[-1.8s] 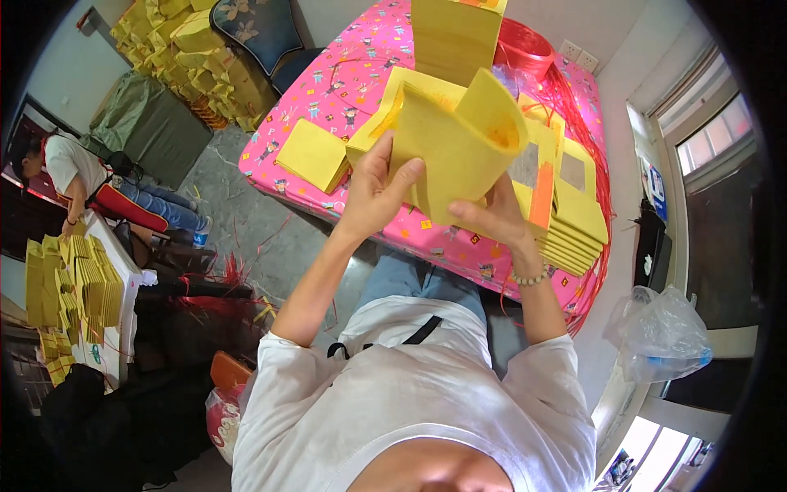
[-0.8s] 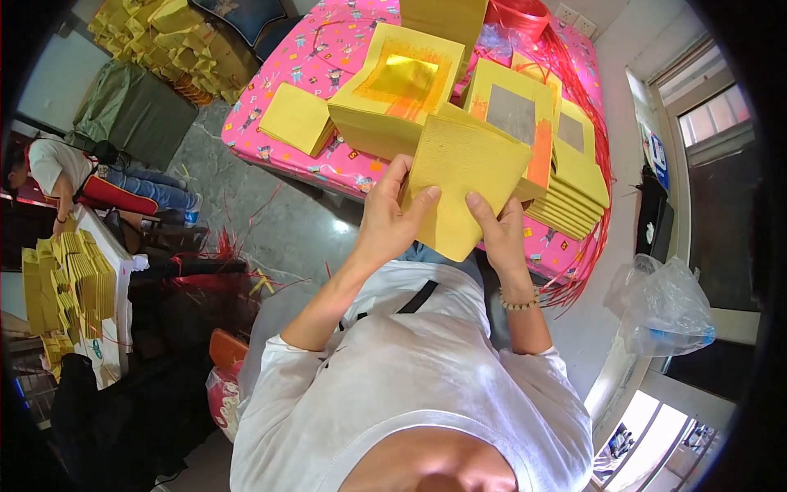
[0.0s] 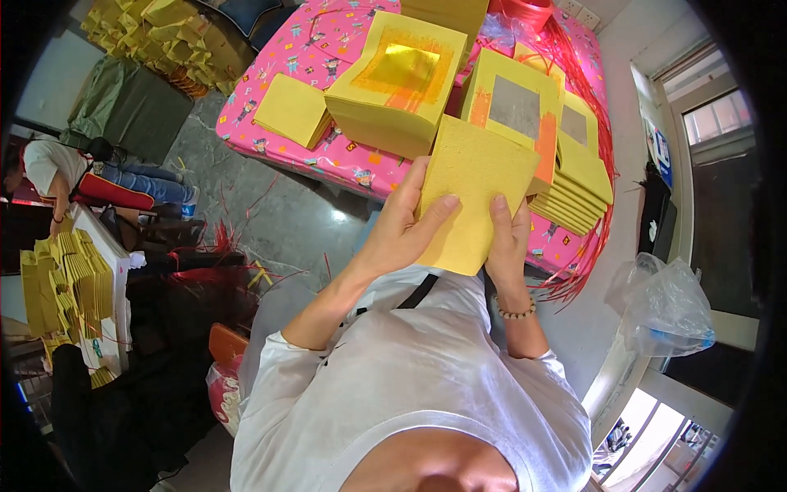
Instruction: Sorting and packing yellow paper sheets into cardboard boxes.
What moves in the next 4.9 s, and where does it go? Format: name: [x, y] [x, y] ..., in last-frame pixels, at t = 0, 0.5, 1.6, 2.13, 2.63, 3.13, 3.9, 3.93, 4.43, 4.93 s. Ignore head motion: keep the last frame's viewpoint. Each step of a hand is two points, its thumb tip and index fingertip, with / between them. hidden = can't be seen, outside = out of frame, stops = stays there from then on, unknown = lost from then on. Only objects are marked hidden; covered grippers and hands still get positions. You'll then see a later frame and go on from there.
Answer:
bunch of yellow gold-foil paper sheets: [473, 193] [472, 193] [471, 172] [442, 187] [425, 190] [412, 182] [398, 193] [398, 198] [363, 194] [257, 120]
left hand: [457, 198]/[455, 161] [450, 191]/[447, 159] [443, 162]/[445, 138] [417, 176]/[418, 151] [396, 179]/[396, 150] [385, 175]/[381, 145] [364, 185]/[359, 155] [366, 191]/[364, 161] [347, 190]/[344, 160] [254, 132]/[253, 118]
right hand: [498, 196]/[493, 176] [497, 193]/[489, 177] [509, 147]/[491, 132] [486, 163]/[470, 159] [448, 193]/[438, 183] [430, 209]/[423, 196] [435, 194]/[432, 193] [442, 185]/[438, 184] [415, 187]/[414, 188] [444, 178]/[440, 168]

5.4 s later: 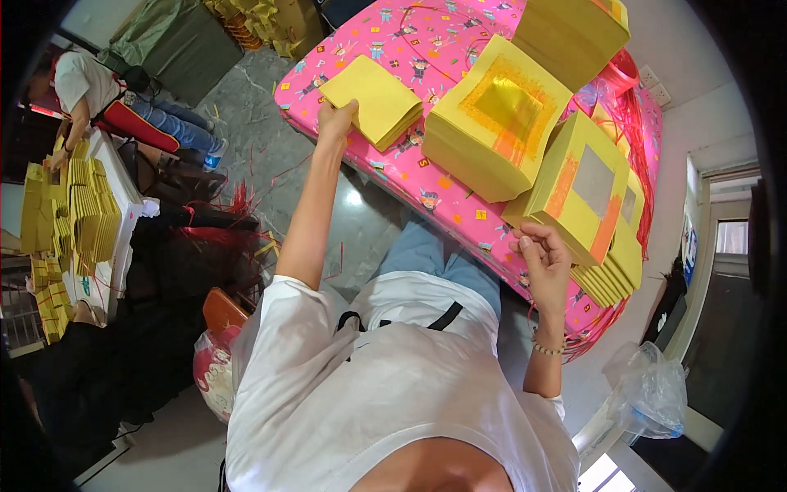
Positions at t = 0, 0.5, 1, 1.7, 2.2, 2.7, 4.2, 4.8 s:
bunch of yellow gold-foil paper sheets: [504, 105] [504, 105] [504, 105] [504, 105] [504, 105] [508, 102] [558, 149] [549, 203]
left hand: [357, 99]/[350, 91] [360, 101]/[340, 98] [363, 100]/[350, 97] [367, 96]/[360, 72] [409, 101]/[392, 76] [403, 90]/[382, 66] [539, 166]/[546, 152] [524, 210]/[524, 196]
right hand: [525, 240]/[523, 228] [524, 245]/[523, 232] [521, 249]/[521, 236] [533, 227]/[533, 216] [519, 175]/[527, 165] [522, 161]/[523, 162] [553, 183]/[586, 135] [529, 245]/[543, 201]

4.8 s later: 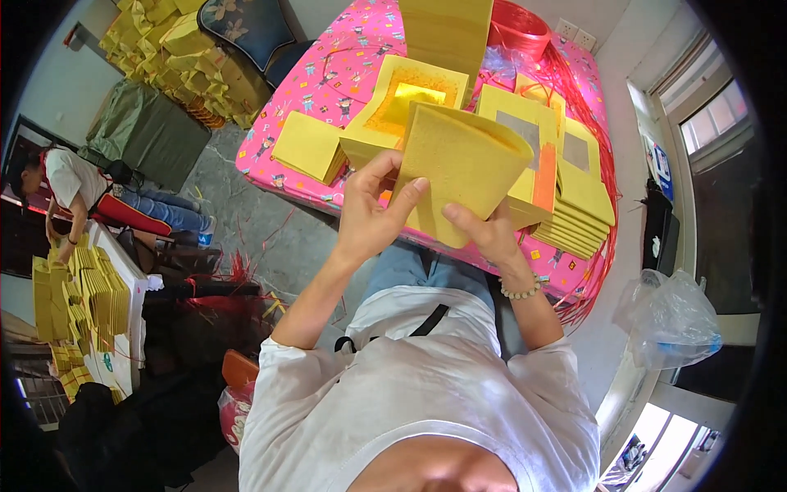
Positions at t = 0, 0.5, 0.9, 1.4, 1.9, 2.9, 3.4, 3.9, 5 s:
bunch of yellow gold-foil paper sheets: [460, 172] [460, 190] [460, 200] [458, 201] [446, 198] [423, 207] [410, 219] [363, 220] [288, 174]
left hand: [425, 184]/[421, 173] [435, 199]/[413, 158] [438, 206]/[432, 174] [438, 198]/[434, 174] [432, 181]/[430, 160] [408, 189]/[409, 165] [390, 202]/[387, 170] [348, 213]/[339, 185] [284, 177]/[278, 168]
right hand: [445, 212]/[449, 171] [464, 201]/[467, 175] [462, 215]/[467, 185] [461, 212]/[467, 187] [458, 194]/[458, 175] [460, 166]/[455, 168] [429, 221]/[422, 215] [401, 245]/[397, 242] [411, 227]/[403, 222]

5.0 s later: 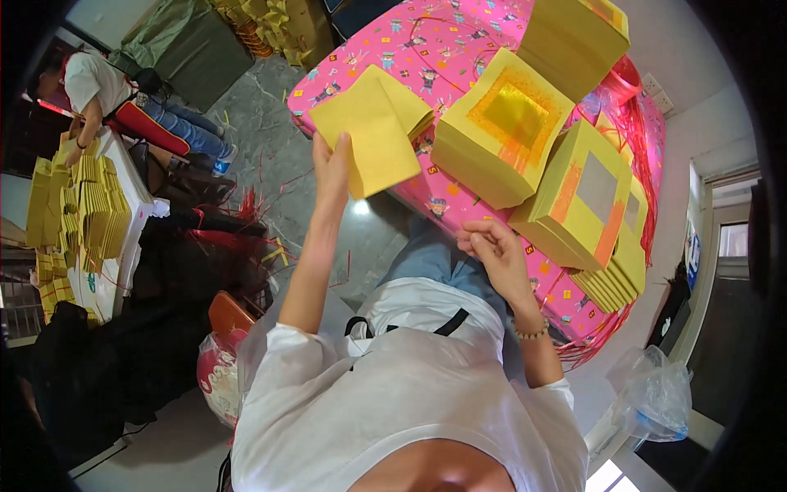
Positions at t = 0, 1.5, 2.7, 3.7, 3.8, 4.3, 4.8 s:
bunch of yellow gold-foil paper sheets: [365, 138] [387, 105] stops
bunch of yellow gold-foil paper sheets: [508, 114] [508, 114] [513, 112] [527, 109] [528, 108] [573, 174] [539, 213]
left hand: [347, 134]/[341, 122] [388, 101]/[399, 81] [405, 92]/[388, 70] [500, 132]/[513, 125] [503, 133]/[517, 129] [512, 211]/[522, 199] [519, 218]/[506, 179]
right hand: [474, 235]/[466, 226] [529, 224]/[531, 212] [524, 170]/[525, 172] [542, 161]/[550, 150] [550, 166]/[574, 145] [544, 238]/[596, 181] [529, 235]/[554, 202]

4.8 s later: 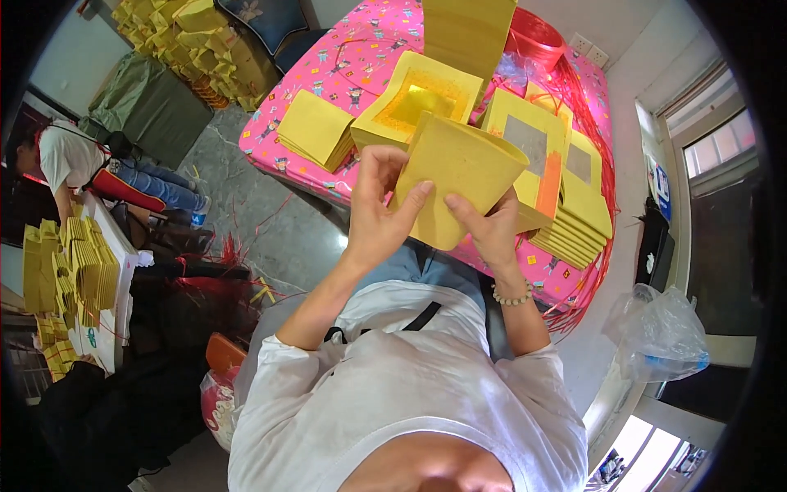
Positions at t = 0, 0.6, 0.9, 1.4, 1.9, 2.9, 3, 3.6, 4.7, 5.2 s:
bunch of yellow gold-foil paper sheets: [457, 180] [457, 188] [455, 192] [446, 188] [450, 171] [408, 218] [408, 219] [413, 216] [323, 204] [297, 116]
left hand: [429, 185]/[406, 154] [438, 187]/[437, 160] [439, 192]/[437, 164] [436, 169]/[437, 141] [439, 145]/[443, 134] [406, 205]/[398, 173] [406, 205]/[398, 174] [389, 199]/[387, 165] [318, 209]/[317, 189] [288, 124]/[287, 118]
right hand: [448, 199]/[467, 165] [454, 198]/[466, 167] [453, 203]/[463, 170] [464, 172]/[464, 157] [472, 139]/[463, 132] [462, 186]/[454, 183] [460, 191]/[452, 187] [429, 220]/[424, 213] [389, 213]/[386, 208] [439, 245]/[436, 236]

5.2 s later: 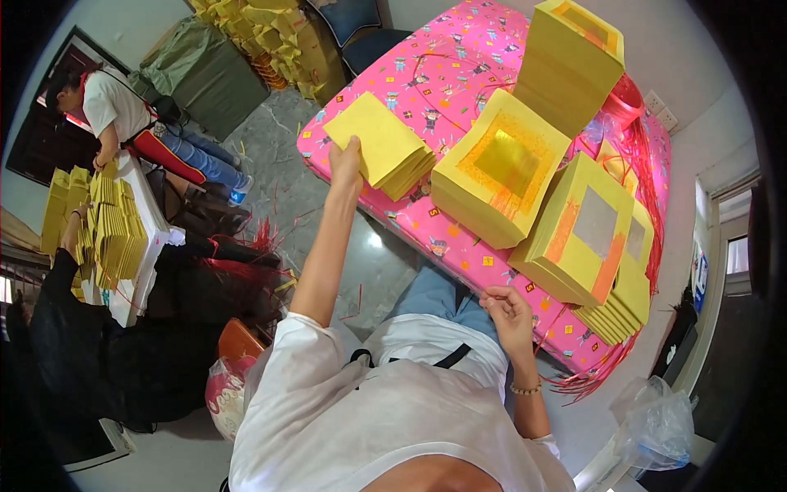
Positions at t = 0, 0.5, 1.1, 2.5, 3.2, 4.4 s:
bunch of yellow gold-foil paper sheets: [375, 138] [393, 146] [397, 154] stops
bunch of yellow gold-foil paper sheets: [505, 159] [505, 159] [505, 159] [513, 160] [528, 151] [546, 245]
left hand: [357, 134]/[356, 126] [374, 141]/[359, 140] [380, 142]/[388, 108] [407, 132]/[394, 103] [493, 166]/[501, 154] [524, 252]/[525, 207]
right hand: [489, 301]/[488, 290] [490, 306]/[489, 295] [511, 293]/[511, 283] [521, 211]/[523, 210] [535, 190]/[546, 181] [529, 264]/[557, 224]

